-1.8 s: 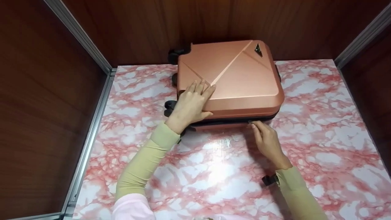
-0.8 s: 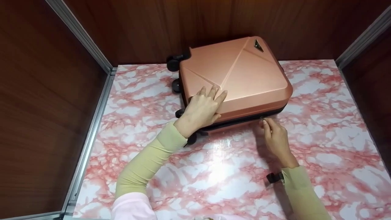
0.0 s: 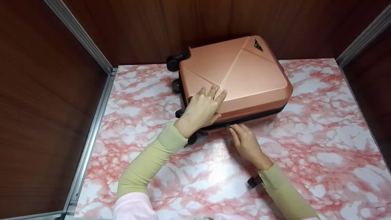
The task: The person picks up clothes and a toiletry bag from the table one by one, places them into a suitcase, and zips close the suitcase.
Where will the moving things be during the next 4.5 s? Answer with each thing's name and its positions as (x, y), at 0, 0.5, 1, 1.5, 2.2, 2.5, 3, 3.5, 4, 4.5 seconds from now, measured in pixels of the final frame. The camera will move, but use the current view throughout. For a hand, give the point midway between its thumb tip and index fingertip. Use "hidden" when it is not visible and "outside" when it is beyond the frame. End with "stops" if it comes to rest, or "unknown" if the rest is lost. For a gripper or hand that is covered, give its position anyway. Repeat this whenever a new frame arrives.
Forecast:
rose-gold hard-shell suitcase: (233, 82) (235, 82) (241, 85) (244, 85) (239, 85) (234, 84) stops
left hand: (227, 101) (228, 103) (233, 102) (229, 97) (233, 103) (236, 107) (239, 108) (239, 107) (238, 107) (241, 106)
right hand: (232, 127) (238, 127) (257, 125) (265, 124) (271, 116) (274, 111) (276, 107) (277, 109) (274, 118) (274, 125)

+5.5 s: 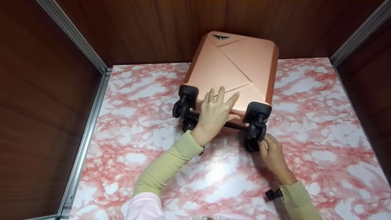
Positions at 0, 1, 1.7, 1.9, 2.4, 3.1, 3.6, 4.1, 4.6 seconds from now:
rose-gold hard-shell suitcase: (232, 82) (232, 82) (232, 81) (231, 81) (228, 82) (220, 83) (218, 80) stops
left hand: (242, 104) (239, 103) (219, 95) (221, 97) (226, 102) (239, 105) (243, 102) stops
right hand: (261, 134) (238, 133) (241, 132) (245, 132) (257, 126) (269, 111) (271, 102) (271, 105) (260, 115)

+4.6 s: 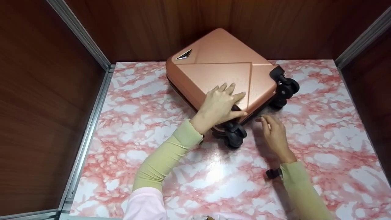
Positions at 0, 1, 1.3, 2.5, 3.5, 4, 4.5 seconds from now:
left hand: (248, 102) (239, 93) (231, 87) (238, 93) (241, 93) (245, 88) (245, 88)
right hand: (263, 116) (244, 133) (244, 132) (265, 127) (276, 101) (279, 96) (280, 101)

